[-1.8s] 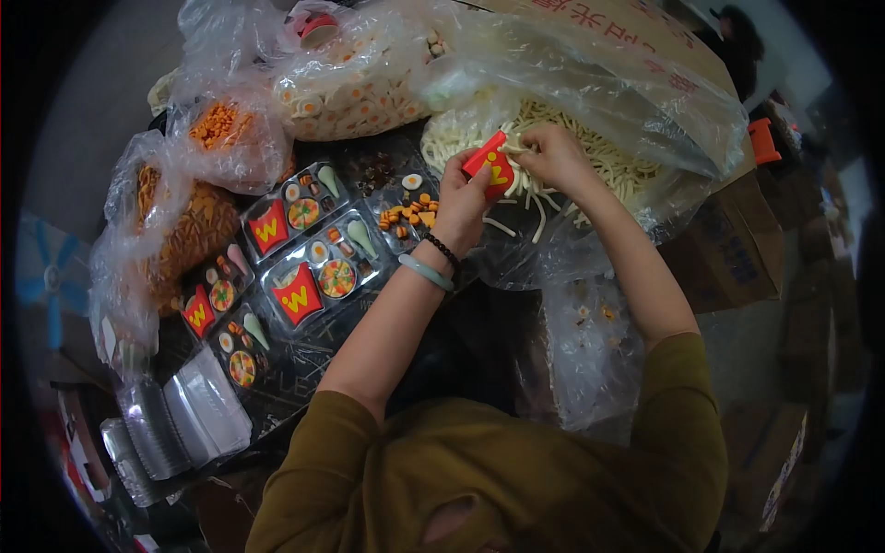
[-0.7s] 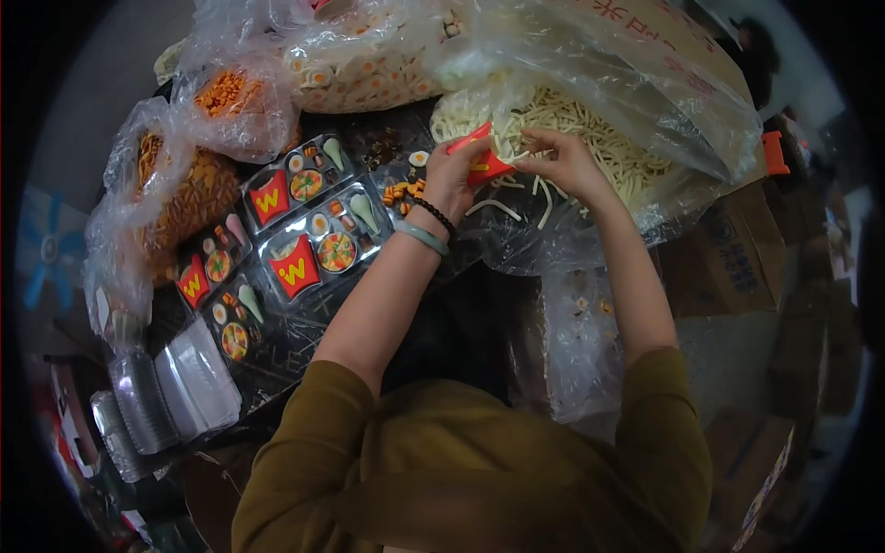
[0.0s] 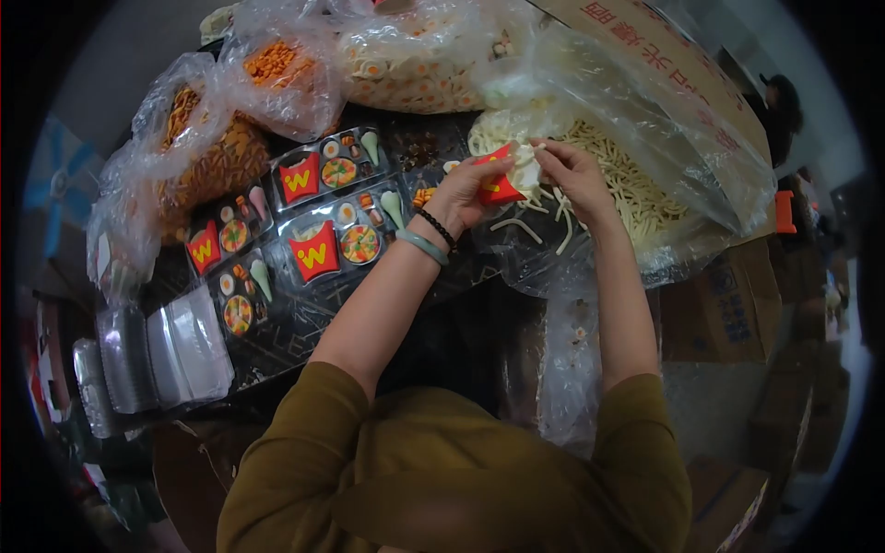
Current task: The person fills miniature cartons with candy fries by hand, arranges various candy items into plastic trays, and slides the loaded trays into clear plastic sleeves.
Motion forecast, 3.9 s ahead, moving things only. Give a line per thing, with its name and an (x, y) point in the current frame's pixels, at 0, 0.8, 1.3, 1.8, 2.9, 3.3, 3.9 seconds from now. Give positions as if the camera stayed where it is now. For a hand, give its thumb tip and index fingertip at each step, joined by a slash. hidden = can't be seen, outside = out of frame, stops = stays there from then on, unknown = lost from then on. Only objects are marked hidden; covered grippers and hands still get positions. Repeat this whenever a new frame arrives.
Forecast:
red miniature fry carton: (499, 176) (260, 311) (211, 391) hidden (200, 329) stops
bunch of pale candy fries: (524, 166) (280, 302) hidden hidden hidden hidden hidden
left hand: (508, 159)/(505, 155) (266, 296)/(247, 292) (208, 378)/(211, 375) (214, 335)/(191, 317) (158, 389)/(144, 377) (238, 364)/(213, 340) (260, 344)/(232, 321)
right hand: (540, 153)/(530, 144) (297, 308)/(286, 293) (223, 387)/(222, 384) (202, 316)/(206, 313) unknown

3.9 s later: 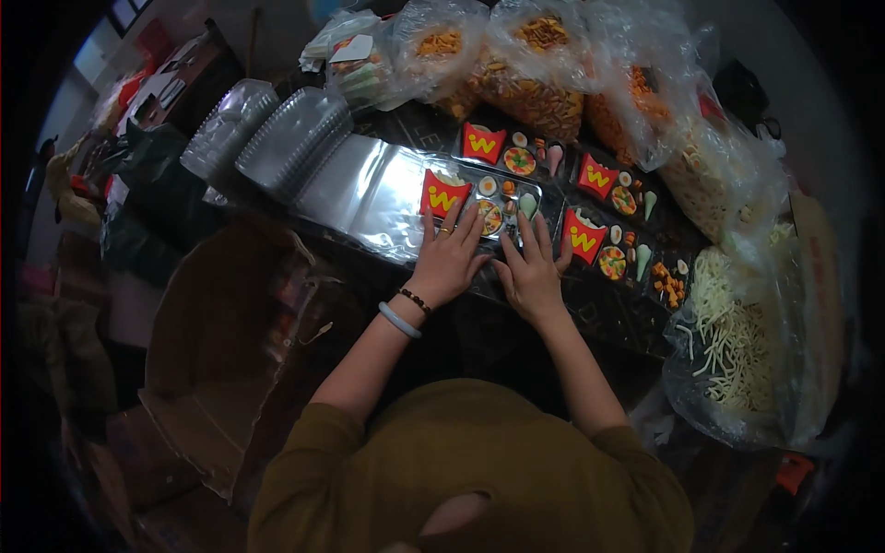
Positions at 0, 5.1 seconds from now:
right hand: (497, 265)/(506, 236) (743, 334)/(759, 322)

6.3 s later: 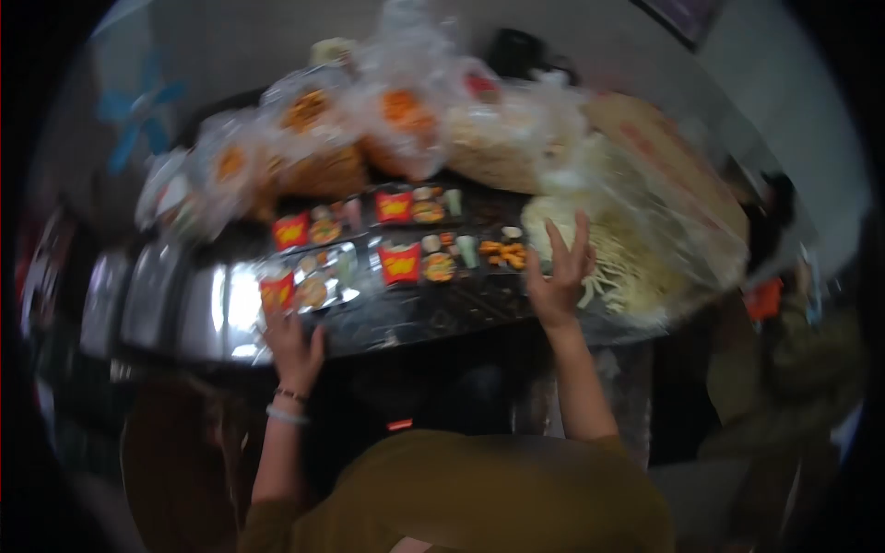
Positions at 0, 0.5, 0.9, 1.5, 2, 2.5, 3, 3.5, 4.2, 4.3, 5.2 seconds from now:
clear plastic tray lid: hidden (158, 288) (158, 288) (158, 288) (158, 288) (158, 288) (158, 288) (159, 280) (156, 279) (151, 270) (352, 295)
left hand: (313, 329)/(292, 296) (126, 313)/(113, 313) (112, 302)/(106, 307) (107, 307)/(103, 316) (104, 317)/(105, 302) (112, 308)/(108, 307) (161, 301)/(157, 308) (158, 299)/(154, 307) (133, 296)/(135, 287) (131, 274)/(133, 261) (326, 290)/(329, 265)
right hand: (535, 252)/(552, 226) (398, 312)/(393, 290) (404, 309)/(402, 288) (402, 308)/(401, 290) (404, 308)/(403, 294) stops

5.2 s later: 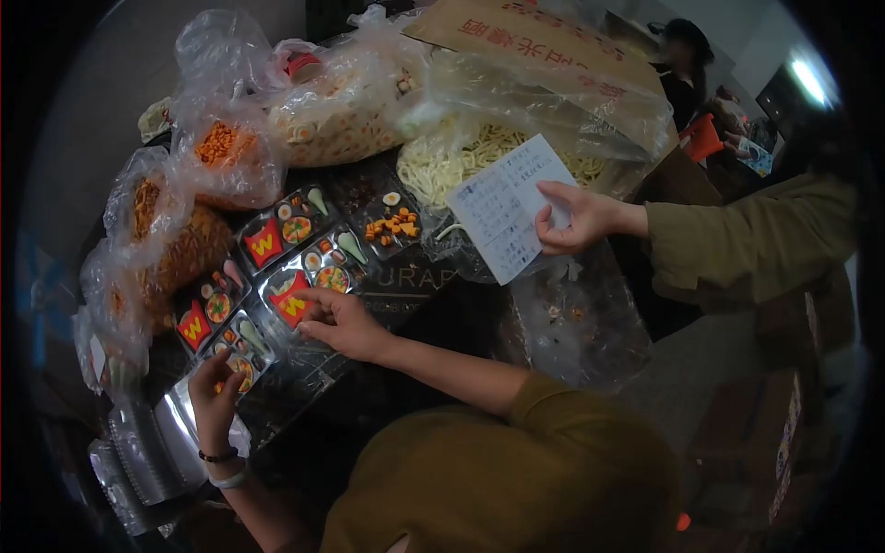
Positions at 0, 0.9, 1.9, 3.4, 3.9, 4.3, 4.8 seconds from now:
clear plastic tray lid: (270, 358) (305, 356) (305, 353) (308, 372) (234, 351) (243, 355) (249, 357)
left hand: (240, 376)/(229, 351) (282, 354)/(274, 328) (275, 366)/(254, 333) (250, 414)/(246, 412) (192, 389)/(183, 391) (197, 389)/(192, 389) (203, 388)/(198, 390)
right hand: (303, 327)/(293, 295) (362, 306)/(353, 276) (360, 304)/(352, 275) (316, 331)/(307, 304) (240, 359)/(219, 324) (273, 391)/(218, 352) (244, 405)/(205, 376)

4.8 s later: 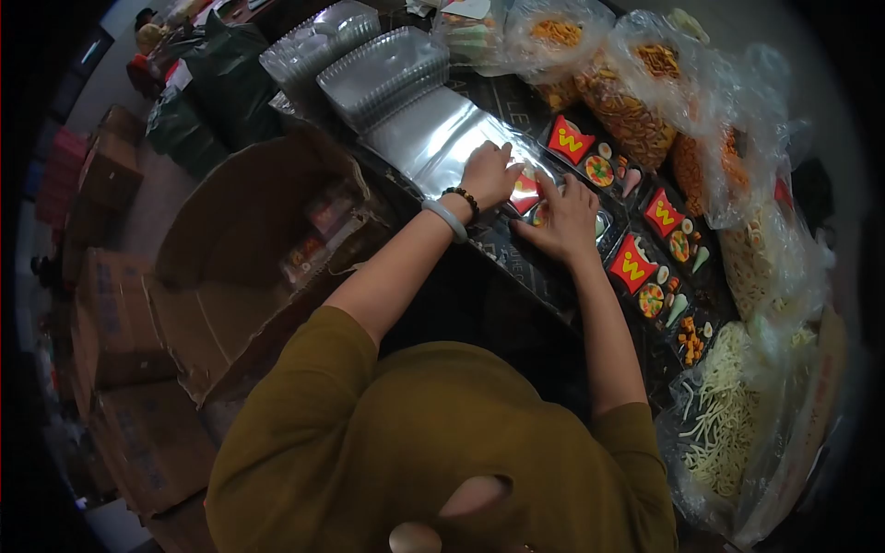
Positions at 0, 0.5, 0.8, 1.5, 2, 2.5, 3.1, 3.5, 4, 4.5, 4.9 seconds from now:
red miniature fry carton: (524, 189) (535, 186) (543, 182) (560, 195) (549, 193) (558, 178) (559, 206) (513, 235) (478, 196) (478, 184) (485, 188)
clear plastic tray of assorted candies: (546, 207) (557, 205) (566, 200) (553, 197) (542, 199) (582, 193) (582, 223) (540, 245) (514, 210) (521, 213) (513, 215)
clear plastic tray lid: (546, 206) (558, 204) (568, 200) (572, 208) (558, 208) (582, 196) (582, 227) (542, 249) (516, 213) (523, 216) (514, 216)
clear plastic sleeve: (440, 142) (440, 142) (440, 142) (447, 140) (444, 143) (456, 151) (454, 152) (461, 159) (456, 150) (471, 162) (506, 207)
left hand: (518, 164)/(509, 154) (484, 221)/(482, 205) (495, 213)/(492, 207) (470, 196)/(461, 192) (469, 193)/(463, 182) (478, 185)/(456, 187) (477, 206)/(497, 188) (446, 177)/(463, 158) (451, 212)/(489, 184) (474, 224)/(523, 188) (532, 294)/(587, 269)
right hand: (521, 223)/(542, 171) (535, 226)/(562, 176) (542, 223)/(567, 174) (542, 237)/(569, 180) (533, 230)/(563, 176) (559, 223)/(587, 161) (555, 254)/(590, 194) (527, 277)/(542, 208) (479, 228)/(502, 174) (563, 250)/(568, 235) (551, 264)/(547, 256)

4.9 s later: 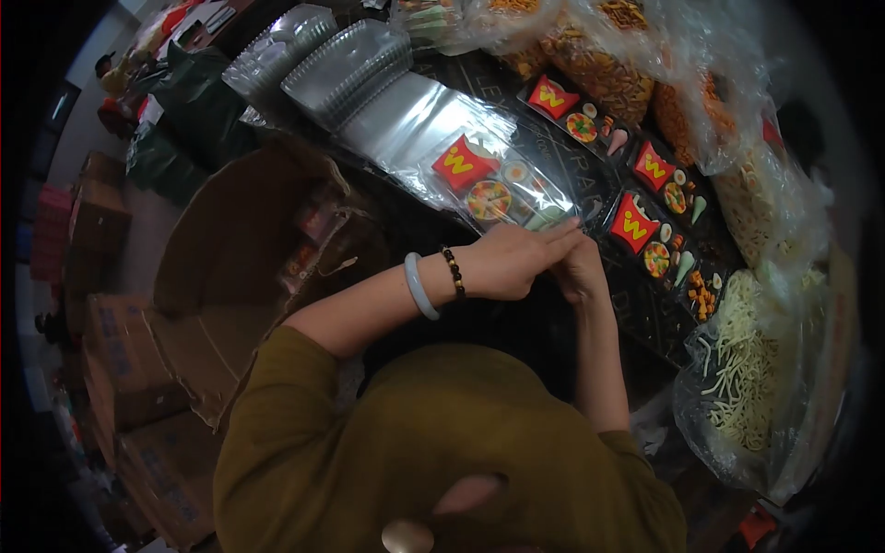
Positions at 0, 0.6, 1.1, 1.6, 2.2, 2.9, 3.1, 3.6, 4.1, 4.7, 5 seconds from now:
red miniature fry carton: (463, 163) (488, 357) (503, 318) (498, 315) (497, 318) (494, 313) (496, 314) (490, 322) (446, 280) stops
clear plastic tray of assorted candies: (498, 188) (506, 322) (510, 288) (507, 286) (506, 287) (503, 284) (506, 285) (499, 298) (486, 299) stops
clear plastic tray of assorted candies: (653, 242) (653, 242) (653, 242) (653, 242) (653, 242) (653, 242) (653, 242) (653, 242) (654, 242) (569, 203) (568, 202)
clear plastic sleeve: (491, 182) (517, 288) (513, 272) (512, 262) (509, 262) (507, 262) (512, 265) (500, 292) (486, 299) stops
left hand: (529, 265)/(581, 231) (489, 212)/(512, 190) (496, 199)/(511, 199) (486, 197)/(501, 196) (494, 195)/(511, 199) (478, 190)/(492, 189) (483, 198)/(498, 195) (428, 208)/(454, 220) (512, 325)/(535, 324) (368, 81)/(360, 87) (350, 73)/(336, 79)
right hand: (544, 232)/(539, 225) (593, 246)/(602, 228) (515, 205)/(507, 193) (638, 153)/(625, 153) (529, 172)/(527, 162) (723, 183)/(709, 176) (591, 210)/(594, 192) (567, 275)/(558, 264) (650, 277)/(691, 231) (578, 243)/(617, 184) (591, 261)/(625, 215)

